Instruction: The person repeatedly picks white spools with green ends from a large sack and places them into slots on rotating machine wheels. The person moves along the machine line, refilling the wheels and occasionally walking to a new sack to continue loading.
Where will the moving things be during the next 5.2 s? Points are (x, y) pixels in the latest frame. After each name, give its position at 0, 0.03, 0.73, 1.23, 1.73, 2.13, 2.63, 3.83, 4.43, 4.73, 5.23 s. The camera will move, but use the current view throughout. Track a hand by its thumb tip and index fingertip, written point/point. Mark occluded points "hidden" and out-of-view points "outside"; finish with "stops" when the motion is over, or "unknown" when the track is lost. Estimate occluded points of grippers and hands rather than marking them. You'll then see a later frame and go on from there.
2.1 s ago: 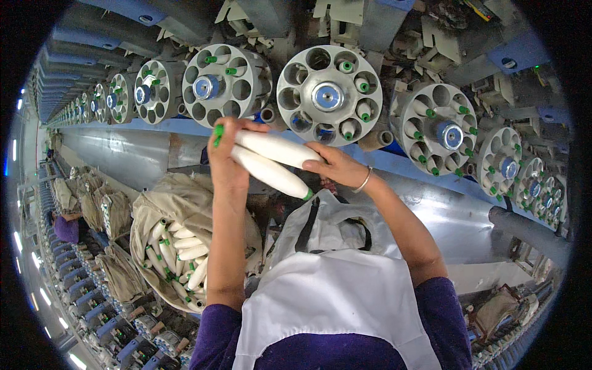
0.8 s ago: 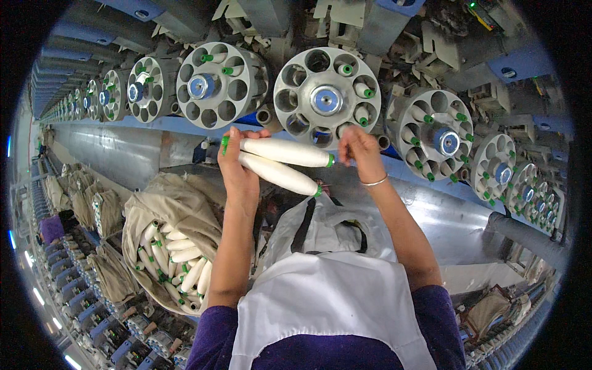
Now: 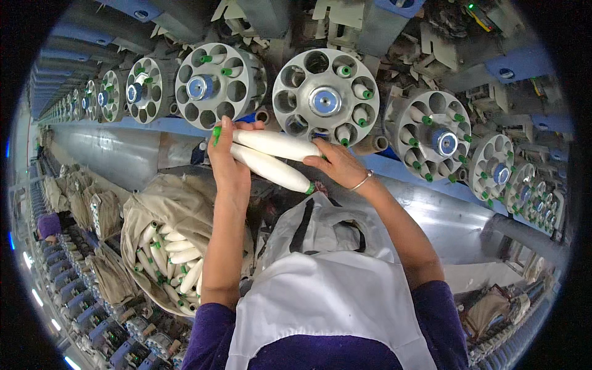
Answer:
white yarn spool with green ends: (273, 144) (272, 145) (281, 151) (292, 147) (303, 144) (313, 140) hidden hidden hidden hidden hidden
white yarn spool with green ends: (268, 168) (268, 168) (280, 194) (272, 157) (233, 160) (246, 143) hidden hidden hidden hidden hidden
white yarn spool with green ends: hidden hidden hidden hidden hidden hidden hidden (184, 236) (167, 182) (199, 181) (246, 165)
left hand: (229, 120)/(241, 127) (225, 122)/(238, 128) (240, 159)/(244, 158) (235, 121)/(234, 109) (169, 155)/(176, 147) (197, 132)/(203, 127) (327, 60)/(363, 87) (192, 232)/(182, 226) (143, 173)/(145, 168) (158, 187)/(167, 181) (201, 157)/(212, 156)
right hand: (306, 159)/(316, 148) (304, 158)/(319, 149) (367, 131)/(362, 141) (304, 141)/(307, 133) (305, 135)/(304, 142) (325, 121)/(322, 131) (367, 40)/(363, 33) (313, 84)/(314, 64) (246, 153)/(244, 138) (281, 131)/(287, 149) (276, 161)/(274, 137)

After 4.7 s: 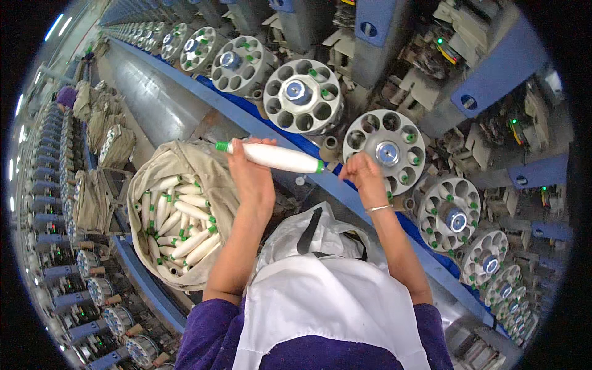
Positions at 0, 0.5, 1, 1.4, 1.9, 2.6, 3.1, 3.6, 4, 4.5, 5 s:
white yarn spool with green ends: (274, 157) (313, 167) (320, 153) hidden hidden hidden hidden hidden hidden hidden hidden
white yarn spool with green ends: hidden hidden hidden hidden hidden (192, 200) (182, 189) (199, 189) (212, 133) (222, 128) (241, 137)
bunch of white yarn spools: hidden hidden hidden hidden hidden (160, 267) (160, 254) (157, 228) (184, 212) (188, 202) (176, 201)
left hand: (236, 141)/(244, 142) (280, 141)/(289, 145) (292, 166)/(294, 164) (337, 149)/(339, 155) (252, 190)/(246, 178) (174, 244)/(171, 233) (176, 241)/(178, 239) (172, 223)/(171, 212) (201, 216)/(199, 211) (206, 195)/(204, 183) (193, 195)/(194, 192)
right hand: (357, 153)/(352, 170) (338, 175)/(342, 157) (331, 168)/(332, 148) (342, 149)/(346, 143) (397, 155)/(400, 151) (246, 161)/(234, 162) (195, 199)/(186, 198) (200, 196)/(207, 182) (210, 153)/(215, 139) (218, 147)/(224, 132) (237, 164)/(243, 142)

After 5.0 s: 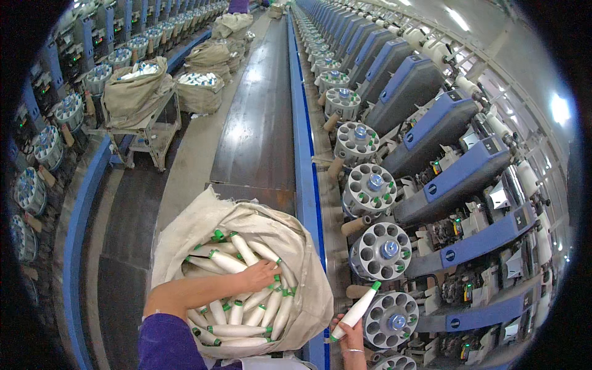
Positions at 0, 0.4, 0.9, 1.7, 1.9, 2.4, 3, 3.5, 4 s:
white yarn spool with green ends: (356, 312) (360, 324) (326, 338) (64, 206) (83, 139) (149, 54) (243, 29) (253, 21) (273, 20)
bunch of white yarn spools: (239, 262) (304, 348) outside (46, 224) (65, 150) (133, 64) (231, 31) (246, 23) (266, 20)
left hand: (262, 283)/(263, 280) outside outside (36, 214)/(44, 210) (56, 141)/(65, 143) (123, 53)/(129, 57) (227, 20)/(229, 25) (242, 15)/(243, 18) (264, 13)/(264, 16)
right hand: (338, 325)/(350, 312) (346, 334)/(364, 322) (305, 350)/(323, 336) (78, 196)/(80, 219) (94, 149)/(98, 160) (181, 71)/(178, 81) (246, 43)/(242, 46) (265, 35)/(263, 36) (275, 28)/(271, 30)

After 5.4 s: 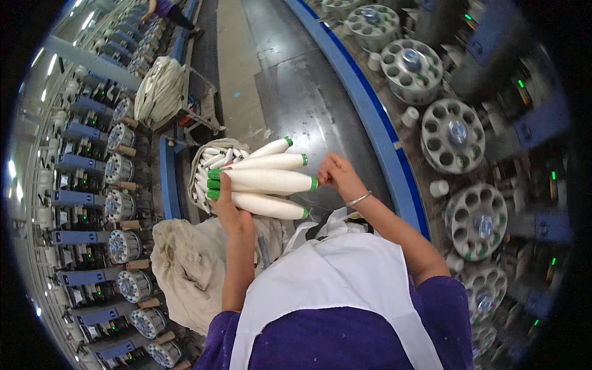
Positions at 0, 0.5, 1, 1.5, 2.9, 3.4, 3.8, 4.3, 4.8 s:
white yarn spool with green ends: (268, 151) (256, 41) hidden hidden hidden hidden hidden hidden hidden
bunch of white yarn spools: (265, 185) (250, 57) (263, 14) (252, 6) outside outside outside outside outside
left hand: (224, 173)/(229, 165) (232, 48)/(233, 48) (246, 9)/(247, 10) (235, 3)/(240, 6) outside outside outside outside outside
right hand: (322, 158)/(323, 170) (290, 59)/(294, 57) (295, 2)/(296, 6) outside outside outside outside outside outside

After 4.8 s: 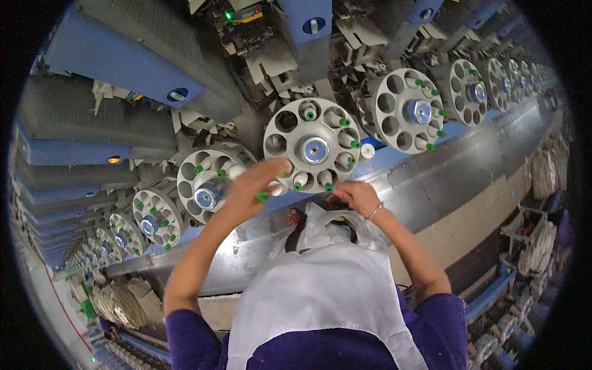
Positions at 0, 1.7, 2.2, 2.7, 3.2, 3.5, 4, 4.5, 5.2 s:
bunch of white yarn spools: (257, 182) (213, 224) hidden hidden hidden hidden hidden hidden hidden
brown cardboard cone: hidden hidden (183, 228) (195, 223) (150, 235) (100, 271) (88, 241) (105, 208) (109, 209)
left hand: (271, 188)/(279, 169) (176, 214)/(181, 207) (207, 189)/(209, 187) (198, 216)/(191, 207) (147, 234)/(144, 228) (107, 269)/(104, 249) (88, 245)/(88, 229) (108, 193)/(115, 181) (114, 187)/(120, 175)
right hand: (335, 191)/(338, 192) (295, 188)/(296, 202) (313, 163)/(308, 164) (361, 194)/(360, 189) (320, 182)/(320, 181) (275, 164)/(275, 163) (136, 184)/(134, 175) (124, 162)/(127, 159) (139, 167)/(144, 168)

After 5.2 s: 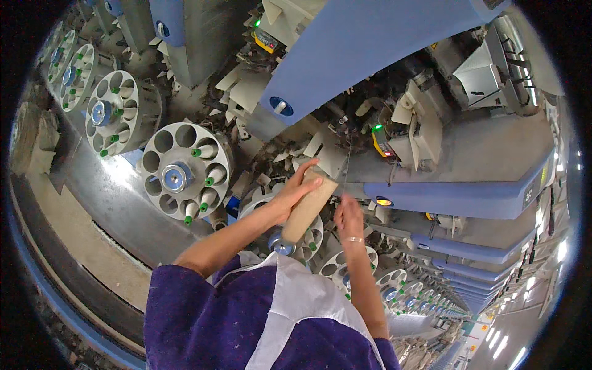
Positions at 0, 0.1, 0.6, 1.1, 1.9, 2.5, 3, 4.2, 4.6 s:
brown cardboard cone: (308, 206) (328, 204) (342, 176) (543, 178) hidden hidden hidden hidden hidden
left hand: (325, 184)/(328, 171) (344, 174)/(343, 169) (362, 189)/(363, 149) (525, 155)/(519, 99) unknown
right hand: (344, 197)/(340, 200) (338, 215)/(335, 218) (469, 200)/(472, 197) unknown

